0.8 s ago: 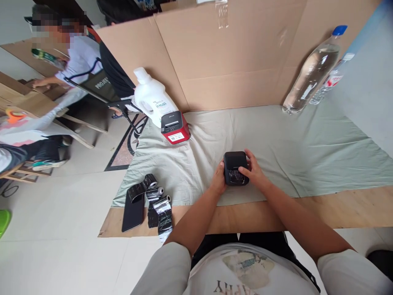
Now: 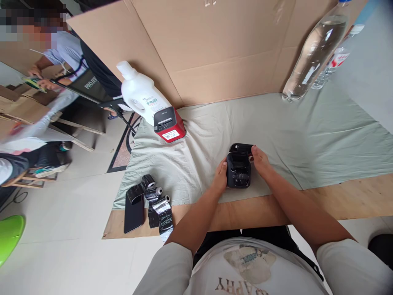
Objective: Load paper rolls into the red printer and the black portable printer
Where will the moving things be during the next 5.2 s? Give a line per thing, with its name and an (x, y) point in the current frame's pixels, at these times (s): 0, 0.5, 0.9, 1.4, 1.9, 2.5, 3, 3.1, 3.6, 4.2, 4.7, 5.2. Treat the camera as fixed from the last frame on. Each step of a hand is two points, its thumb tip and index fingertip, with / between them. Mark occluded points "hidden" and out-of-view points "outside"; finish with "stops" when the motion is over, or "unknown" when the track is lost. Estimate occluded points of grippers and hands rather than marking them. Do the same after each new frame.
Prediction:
black paper roll: (240, 173) (239, 171) (240, 169) (201, 195) (185, 204) stops
black paper roll: (143, 185) (143, 185) (143, 185) (143, 185) (143, 185) (148, 172) (230, 176) (237, 170) (237, 165) hidden hidden hidden
left hand: (227, 160)/(231, 157) (234, 161)/(236, 161) (238, 167)/(239, 165) (203, 189)/(204, 183) (171, 190)/(176, 185) (151, 173)/(152, 165) (231, 176)/(231, 169) (238, 171)/(239, 164) (240, 162)/(241, 158) (230, 163)/(227, 154) (224, 163)/(226, 157) (213, 164)/(219, 164)
right hand: (253, 145)/(243, 152) (243, 145)/(243, 156) (246, 147)/(245, 155) (247, 148)/(246, 156) (247, 149)/(247, 156) (246, 147)/(246, 157) (245, 147)/(244, 155) (245, 147)/(244, 155) (245, 147)/(243, 155) (238, 164)/(240, 155) (239, 169)/(243, 155) (230, 185)/(230, 162)

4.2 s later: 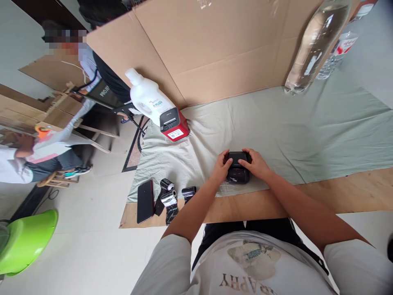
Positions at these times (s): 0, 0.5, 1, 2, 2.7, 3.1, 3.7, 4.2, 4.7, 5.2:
red and black printer: (174, 125) (174, 125) (174, 125) (175, 124) (214, 135) (240, 159) (241, 163) (241, 162) (243, 161) (245, 159)
black portable printer: (238, 167) (237, 168) (237, 166) (297, 107) stops
black and white paper roll: hidden hidden hidden hidden hidden hidden hidden (241, 159) (241, 158) (216, 166)
left hand: (231, 158)/(228, 150) (225, 158)/(227, 153) (214, 160)/(221, 160) (187, 118)/(170, 115) (217, 140)/(201, 124) (259, 183)/(228, 155) (228, 172)/(222, 154) (230, 172)/(222, 148) (238, 164)/(239, 154) (211, 165)/(213, 164)
right hand: (239, 159)/(241, 151) (240, 163)/(244, 150) (231, 179)/(231, 157) (271, 138)/(273, 129) (263, 136)/(264, 129) (250, 140)/(246, 134) (247, 160)/(246, 148) (248, 166)/(254, 142) (269, 156)/(259, 151) (266, 155)/(259, 153)

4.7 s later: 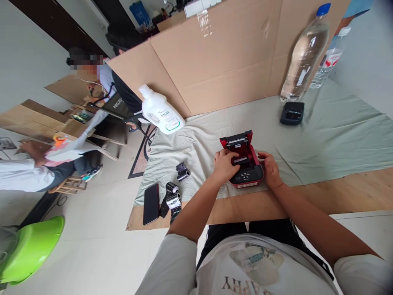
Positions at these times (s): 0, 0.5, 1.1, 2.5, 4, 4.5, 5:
black and white paper roll: (241, 161) (217, 167) (191, 203) stops
black and white patterned paper roll: (174, 205) (174, 205) (175, 210) (248, 164) hidden hidden hidden
left hand: (238, 167)/(239, 157) (213, 167)/(215, 166) (168, 192)/(172, 184) (244, 165)/(245, 158) (233, 181)/(230, 165) (232, 180)/(223, 162) (231, 173)/(223, 157)
right hand: (267, 159)/(258, 155) (264, 158)/(258, 157) (261, 158)/(258, 158) (261, 157)/(256, 157) (242, 183)/(248, 164) (261, 178)/(260, 157) (258, 165)/(252, 159)

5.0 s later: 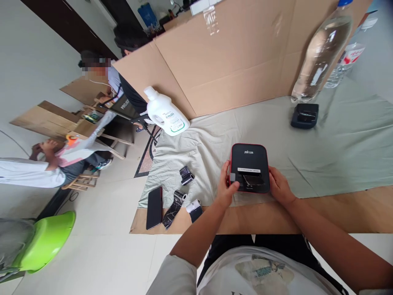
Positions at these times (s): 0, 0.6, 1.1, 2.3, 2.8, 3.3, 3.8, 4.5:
red and black printer: (249, 169) (180, 134) (179, 137) stops
black portable printer: (305, 116) (305, 116) (305, 116) (288, 120) (241, 167) (246, 171) (247, 171) (252, 174)
left hand: (237, 182)/(229, 162) (170, 130)/(176, 130) unknown
right hand: (266, 173)/(259, 166) (257, 174)/(253, 171) (257, 174)/(254, 173) (281, 129)/(297, 115) (242, 180)/(245, 162) (246, 174)/(247, 152) (249, 173)/(248, 151) (263, 154)/(261, 163)

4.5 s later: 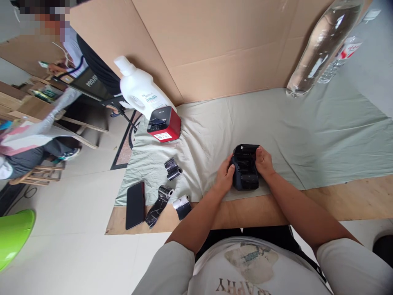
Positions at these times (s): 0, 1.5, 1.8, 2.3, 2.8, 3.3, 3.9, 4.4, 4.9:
black paper roll: (173, 169) (173, 169) (173, 169) (173, 169) (172, 169) (196, 163) (247, 169) (245, 173) (242, 173)
black paper roll: (246, 168) (241, 163) (242, 164) (152, 179) (151, 181) stops
left hand: (232, 163)/(233, 154) (238, 169)/(241, 161) (241, 166)/(244, 157) (156, 177)/(158, 168) (171, 169)/(165, 170) (194, 168)/(192, 167) (247, 170)/(254, 170) (242, 171)/(248, 166) (241, 168)/(242, 164)
right hand: (258, 148)/(254, 157) (247, 151)/(245, 152) (244, 154)/(243, 149) stops

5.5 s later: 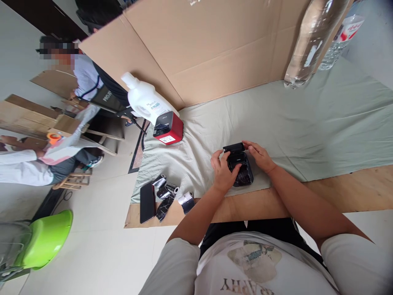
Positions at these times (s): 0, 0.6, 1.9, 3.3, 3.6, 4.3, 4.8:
red and black printer: (168, 129) (168, 129) (168, 129) (230, 150) (238, 161) (240, 163) (241, 163)
black portable printer: (239, 165) (239, 169) (291, 102) (294, 106) stops
left hand: (239, 163)/(229, 152) (229, 166)/(237, 162) (234, 162)/(238, 163) (235, 161)/(206, 144) (252, 187)/(227, 171) (227, 171)/(219, 149) (230, 169)/(218, 147)
right hand: (248, 146)/(240, 144) (241, 159)/(241, 166) (279, 114)/(292, 98) (250, 130)/(243, 128) (251, 137)/(242, 141) (239, 187)/(244, 178) (239, 187)/(245, 177)

